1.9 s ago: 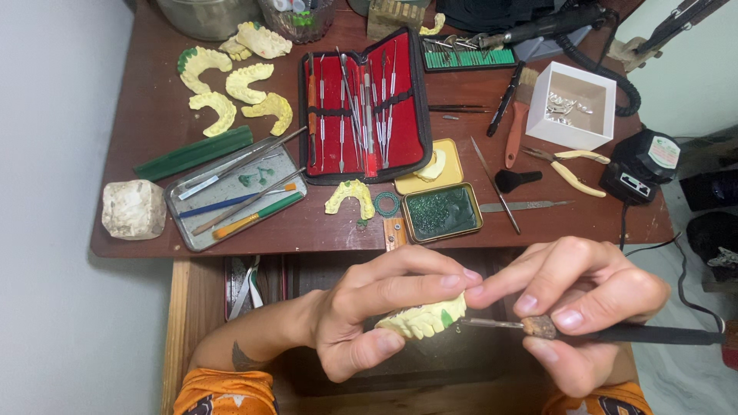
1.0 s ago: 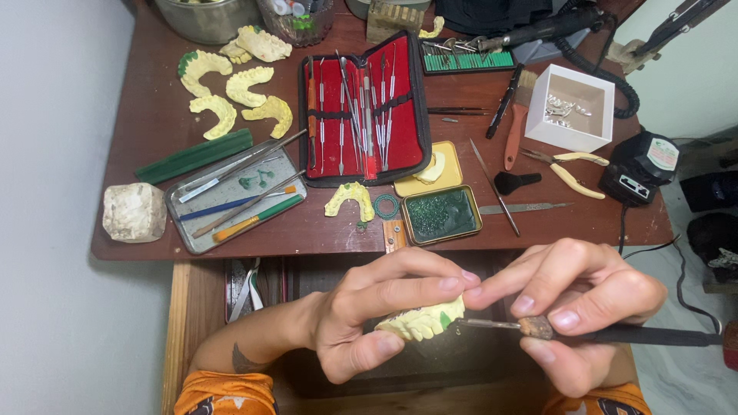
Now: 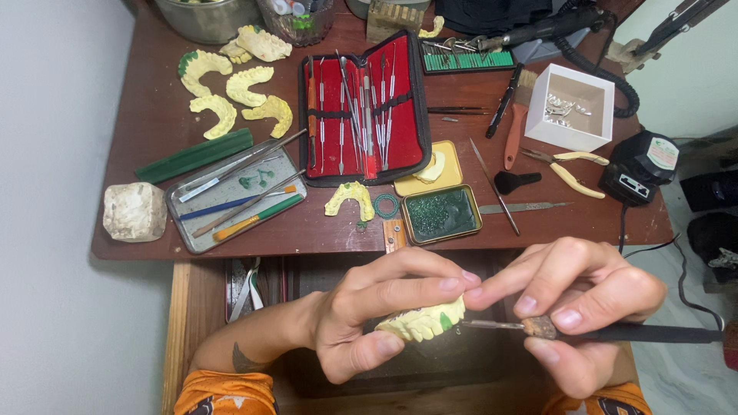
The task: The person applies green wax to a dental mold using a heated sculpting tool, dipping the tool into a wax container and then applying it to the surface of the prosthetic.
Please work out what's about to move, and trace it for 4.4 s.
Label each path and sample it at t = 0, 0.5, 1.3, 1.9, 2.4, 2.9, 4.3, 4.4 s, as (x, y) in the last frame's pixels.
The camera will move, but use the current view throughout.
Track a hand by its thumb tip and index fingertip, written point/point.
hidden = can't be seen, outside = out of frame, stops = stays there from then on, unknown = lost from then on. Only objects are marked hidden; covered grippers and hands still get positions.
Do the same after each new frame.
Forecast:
yellow dental arch mold with a green wax spot: (422, 323) (422, 326) (423, 326) (438, 315) (413, 312) (398, 249) (378, 248) (382, 250)
black-handled heated wax sculpting pen: (600, 332) (601, 335) (602, 331) (624, 320) (629, 200) (577, 153) (507, 178) (507, 178)
left hand: (394, 339)/(452, 289) (393, 342)/(452, 292) (393, 344)/(453, 294) (426, 334)/(436, 309) (400, 393)/(420, 279) (334, 303)/(395, 237) (402, 254)/(398, 220) (407, 256)/(406, 223)
right hand: (534, 333)/(572, 322) (535, 336)/(573, 326) (539, 332)/(578, 321) (577, 324)/(613, 307) (564, 187)/(597, 174) (511, 144)/(530, 130) (450, 206)/(454, 197) (450, 206)/(451, 194)

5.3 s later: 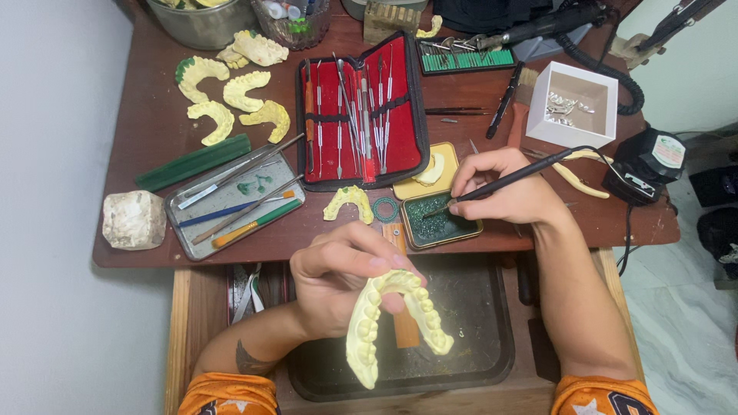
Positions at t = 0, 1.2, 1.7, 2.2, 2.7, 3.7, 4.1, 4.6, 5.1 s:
yellow dental arch mold with a green wax spot: (390, 286) (357, 247) (368, 262) (378, 258) (373, 251) (377, 255) (380, 256) (377, 252) (379, 248)
left hand: (404, 310)/(386, 274) (373, 260)/(372, 228) (386, 271)/(378, 241) (388, 282)/(369, 245) (383, 278)/(366, 241) (382, 281)/(364, 232) (387, 285)/(359, 233) (375, 274)/(364, 229) (377, 267)/(368, 226)

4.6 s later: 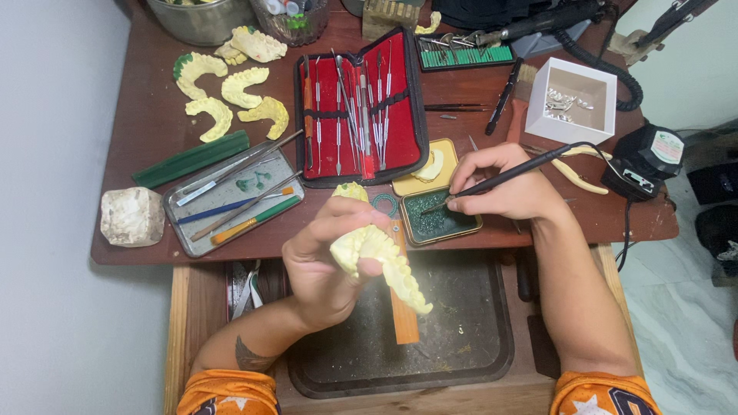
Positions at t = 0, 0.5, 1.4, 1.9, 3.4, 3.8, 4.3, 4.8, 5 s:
yellow dental arch mold with a green wax spot: (376, 247) (378, 243) (376, 244) (375, 245) (376, 247) (376, 246) (393, 269) (407, 318) (406, 323)
black-handled heated wax sculpting pen: (504, 176) (504, 176) (505, 176) (505, 176) (505, 177) (505, 176) (586, 247) (577, 340) (574, 355)
left hand: (374, 269)/(363, 224) (376, 262)/(367, 221) (383, 267)/(358, 233) (385, 267)/(363, 231) (384, 271)/(364, 235) (386, 270)/(363, 233) (396, 292)/(376, 246) (424, 335)/(386, 325) (426, 339)/(384, 329)
right hand: (452, 207)/(450, 193) (453, 206)/(450, 193) (451, 207)/(451, 194) (452, 206)/(450, 192) (452, 206)/(449, 192) (453, 207)/(450, 194) (515, 256)/(532, 226) (504, 339)/(536, 319) (498, 347)/(534, 329)

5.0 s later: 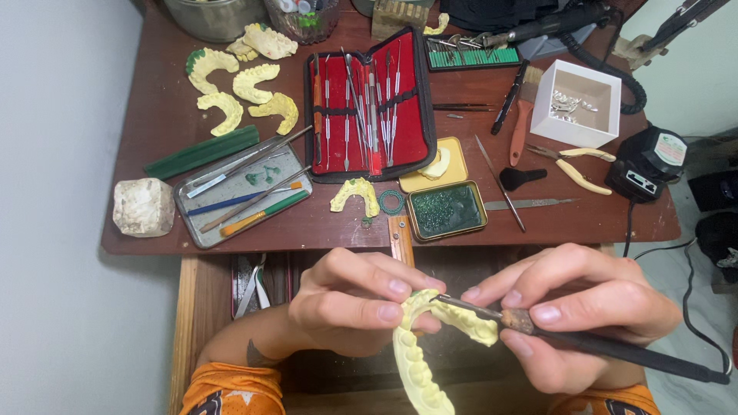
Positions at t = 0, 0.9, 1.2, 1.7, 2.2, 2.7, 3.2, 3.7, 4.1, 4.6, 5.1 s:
yellow dental arch mold with a green wax spot: (417, 309) (413, 321) (414, 320) (415, 320) (415, 320) (414, 326) (413, 327) (414, 326) (413, 326) (412, 328) (411, 333)
black-handled heated wax sculpting pen: (582, 340) (572, 353) (573, 353) (574, 354) (575, 354) (578, 362) stops
left hand: (436, 326)/(397, 312) (438, 339)/(392, 332) (438, 342)/(394, 333) (439, 340)/(395, 331) (439, 341)/(395, 331) (438, 345)/(395, 336) (437, 345)/(393, 336) (436, 346)/(392, 337) (437, 347)/(396, 340) (436, 346)/(391, 340) (441, 350)/(396, 345)
right hand: (507, 334)/(544, 314) (494, 345)/(535, 328) (493, 348)/(533, 328) (491, 346)/(532, 329) (493, 349)/(537, 330) (497, 356)/(537, 336) (495, 357)/(539, 338) (481, 353)/(542, 339) (493, 352)/(538, 340) (496, 357)/(538, 342) (500, 360)/(541, 341)

